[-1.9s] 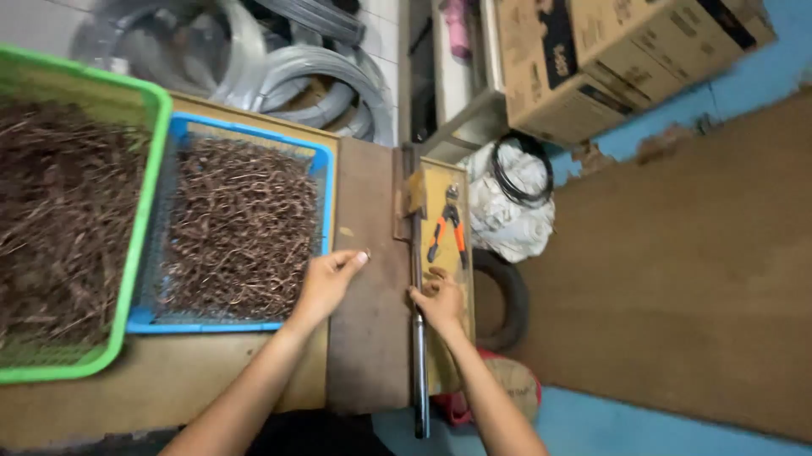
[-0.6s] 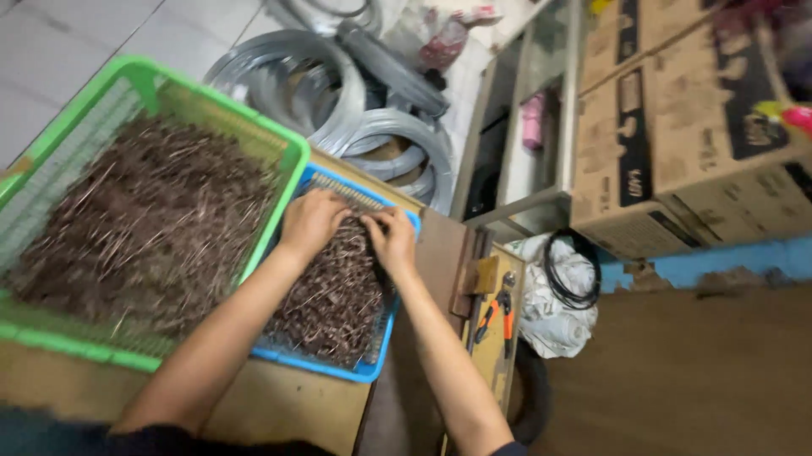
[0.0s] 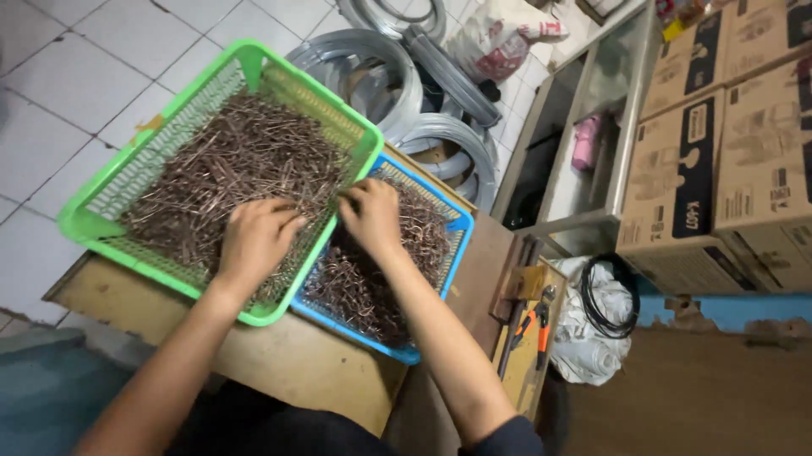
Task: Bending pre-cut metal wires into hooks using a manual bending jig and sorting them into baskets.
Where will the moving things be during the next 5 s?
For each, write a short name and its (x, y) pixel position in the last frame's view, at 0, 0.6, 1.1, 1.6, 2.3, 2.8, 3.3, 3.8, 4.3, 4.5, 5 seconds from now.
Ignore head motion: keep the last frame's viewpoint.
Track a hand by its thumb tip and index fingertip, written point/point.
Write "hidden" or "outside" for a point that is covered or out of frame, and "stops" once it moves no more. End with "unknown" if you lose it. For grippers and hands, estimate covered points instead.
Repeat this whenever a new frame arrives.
long metal bending lever: (505, 357) (505, 357) (505, 357) (505, 357) (495, 386) (554, 390) (555, 390) (541, 392) (531, 387) (518, 387) (518, 384)
copper wire piece: hidden hidden (331, 173) (362, 222) (514, 281) (499, 284) (504, 286) (514, 291) stops
left hand: (303, 223)/(299, 218) (263, 228)/(262, 217) (266, 224)/(260, 208) (342, 231)/(349, 221) (497, 281)/(499, 279) (489, 279)/(488, 279) (493, 284)/(493, 286) (506, 292)/(506, 291) (513, 286)/(512, 289) (523, 288)/(519, 285) (522, 291)/(518, 287)
right hand: (340, 202)/(341, 196) (294, 189)/(296, 182) (337, 173)/(343, 167) (383, 216)/(382, 220) (487, 373)/(490, 385) (548, 385)/(545, 394) (548, 387)/(545, 392) (533, 389)/(531, 397) (524, 386)/(523, 396) (516, 383)/(503, 393) (535, 348)/(501, 374)

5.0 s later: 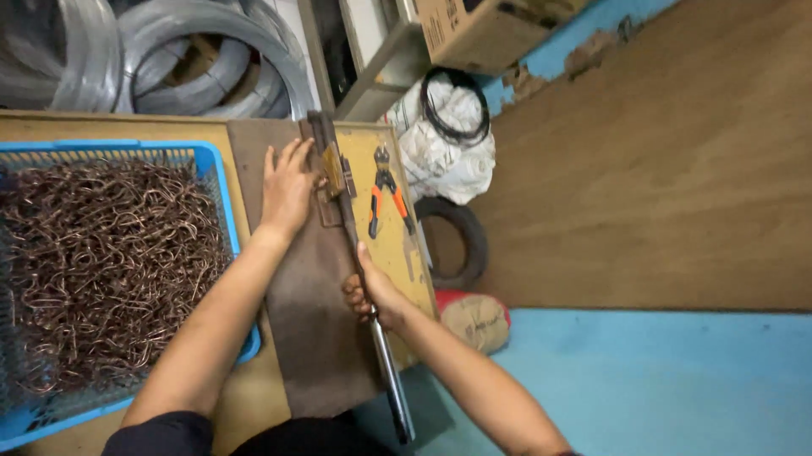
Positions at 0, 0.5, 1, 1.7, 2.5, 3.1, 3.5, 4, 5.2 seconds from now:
long metal bending lever: (367, 289) (361, 272) (359, 273) (360, 277) (361, 288) (396, 260) (396, 249) (368, 289) (344, 302)
copper wire piece: (321, 184) hidden hidden hidden (324, 185) (322, 188) (330, 205) (308, 214) (193, 292)
left hand: (326, 186)/(321, 183) (333, 185)/(329, 181) (323, 183)/(324, 186) (319, 183)/(323, 184) (327, 185)/(322, 180) (320, 188)/(320, 181) (323, 209)/(321, 202) (294, 226)/(293, 222) (167, 297)/(174, 291)
right hand: (363, 242)/(348, 289) (356, 245)/(349, 288) (355, 246)/(346, 291) (352, 250)/(347, 291) (346, 269)/(357, 275) (377, 241)/(385, 242) (375, 232)/(386, 233) (354, 273)/(370, 270) (209, 292)/(211, 280)

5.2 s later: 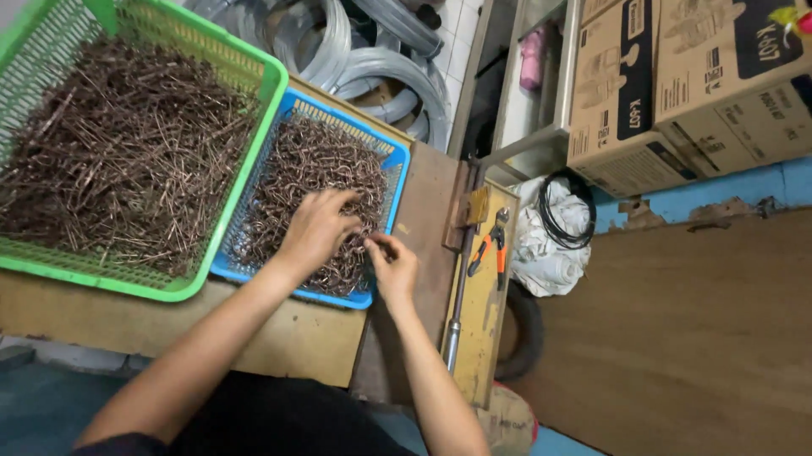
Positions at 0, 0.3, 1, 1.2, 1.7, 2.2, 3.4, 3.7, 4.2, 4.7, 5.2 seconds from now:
copper wire piece: hidden hidden hidden hidden (237, 143) (217, 163) (174, 169) (171, 168) (219, 137) (248, 173) (374, 204)
left hand: (355, 228)/(359, 227) (354, 225)/(355, 221) (173, 200)/(141, 161) (168, 202)/(135, 154) (162, 195)/(136, 160) (202, 189)/(176, 145) (155, 158)/(170, 151) (173, 182)/(182, 177) (174, 190)/(172, 164) (222, 188)/(213, 150) (375, 214)/(383, 200)
right hand: (367, 243)/(372, 236) (361, 244)/(371, 234) (188, 168)/(195, 144) (188, 164)/(195, 156) (228, 140)/(239, 139) (220, 152)/(225, 142) (184, 176)/(192, 192) (164, 157)/(173, 143) (225, 125)/(230, 127) (258, 167)/(258, 151) (381, 201)/(394, 162)

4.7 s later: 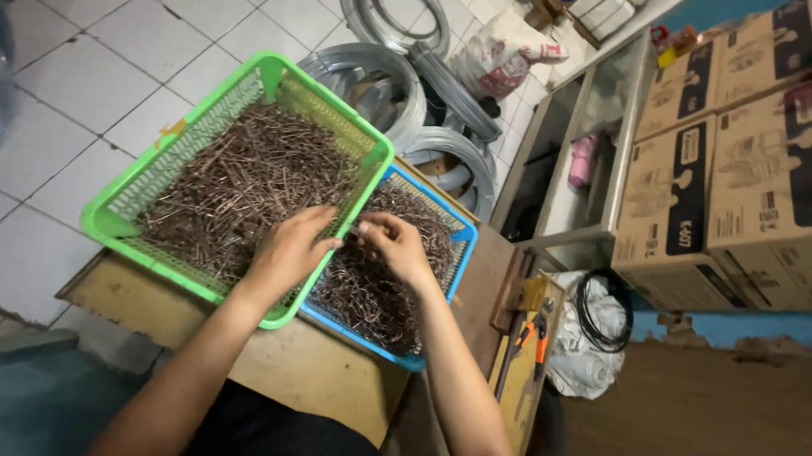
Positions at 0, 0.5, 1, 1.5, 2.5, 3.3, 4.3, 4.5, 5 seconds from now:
long metal bending lever: (502, 374) (502, 374) (502, 374) (519, 396) (552, 401) (610, 388) (565, 401) (562, 400) (551, 398)
copper wire piece: (353, 231) (452, 278) (507, 313) (527, 289) (513, 289) (508, 294) (516, 297) stops
left hand: (337, 242)/(337, 210) (455, 289)/(465, 278) (506, 313)/(513, 310) (511, 283)/(513, 280) (499, 283)/(501, 281) (494, 290)/(495, 289) (510, 295)/(508, 292) (514, 293)/(514, 291) (509, 296)/(506, 291)
right hand: (364, 228)/(364, 214) (456, 276)/(472, 243) (509, 314)/(526, 284) (484, 418)/(491, 434) (537, 366)/(517, 381) (577, 358)/(565, 356) (543, 376)/(547, 380) (540, 378)/(545, 381) (531, 380)/(534, 383)

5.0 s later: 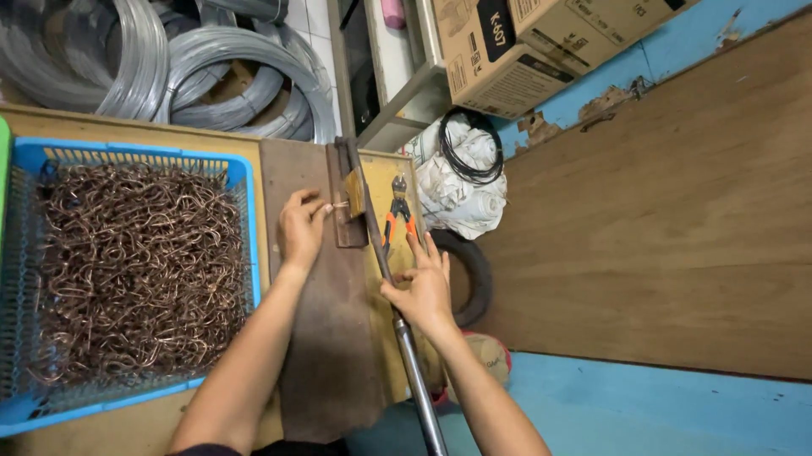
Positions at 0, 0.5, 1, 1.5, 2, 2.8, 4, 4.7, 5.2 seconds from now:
long metal bending lever: (395, 304) (382, 309) (376, 314) (379, 311) (374, 298) (374, 300) (389, 302) (389, 302) (353, 307)
copper wire piece: (340, 205) (345, 205) (345, 204) (345, 203) (347, 203) (348, 206) (343, 207) (341, 232) (281, 317)
left hand: (331, 206)/(327, 203) (341, 206)/(339, 203) (343, 206)/(340, 203) (340, 205)/(342, 200) (343, 202)/(340, 199) (348, 205)/(349, 201) (344, 210)/(345, 202) (329, 238)/(330, 233) (276, 324)/(280, 316)
right hand: (383, 287)/(391, 285) (370, 290)/(378, 291) (364, 288)/(369, 288) (383, 269)/(356, 314) (370, 265)/(358, 311) (370, 270)/(357, 312) (375, 282)/(392, 285) (374, 287)/(391, 283) (352, 307)/(368, 281)

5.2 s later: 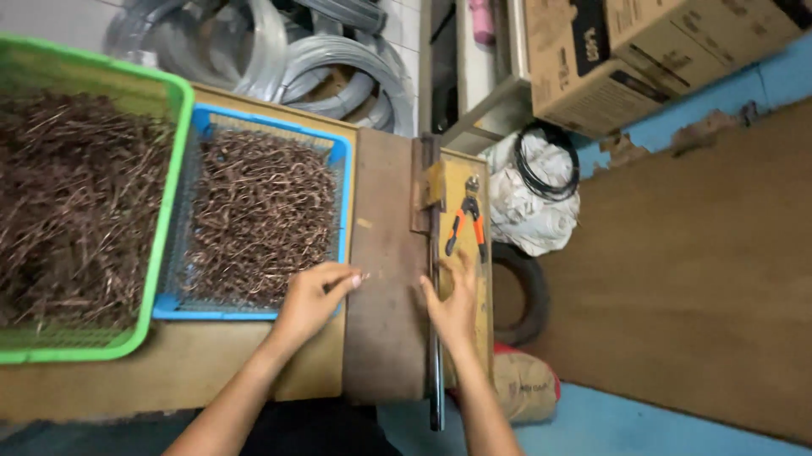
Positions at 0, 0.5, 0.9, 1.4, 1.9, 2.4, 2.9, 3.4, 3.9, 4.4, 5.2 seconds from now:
long metal bending lever: (434, 294) (434, 294) (434, 294) (434, 294) (434, 294) (434, 294) (434, 294) (439, 291) (476, 275) (485, 269) (455, 290)
copper wire piece: (364, 275) (250, 255) hidden hidden hidden hidden hidden hidden hidden hidden hidden
copper wire piece: hidden hidden hidden hidden hidden (178, 194) (331, 209) (412, 184) (412, 191) (414, 199) (426, 195)
left hand: (359, 279)/(363, 274) (240, 274)/(240, 267) (206, 228)/(204, 224) (142, 247)/(147, 243) (82, 257)/(42, 241) (117, 239)/(93, 219) (310, 215)/(312, 209) (396, 188)/(394, 188) (399, 192)/(397, 193) (403, 201)/(402, 201) (423, 194)/(425, 191)
right hand: (422, 281)/(439, 260) (260, 251)/(252, 240) (197, 185)/(197, 184) (155, 191)/(154, 180) (74, 210)/(78, 200) (193, 182)/(193, 182) (356, 208)/(352, 209) (432, 274)/(440, 274) (465, 253)/(468, 259) (471, 248)/(474, 253) (447, 270)/(450, 272)

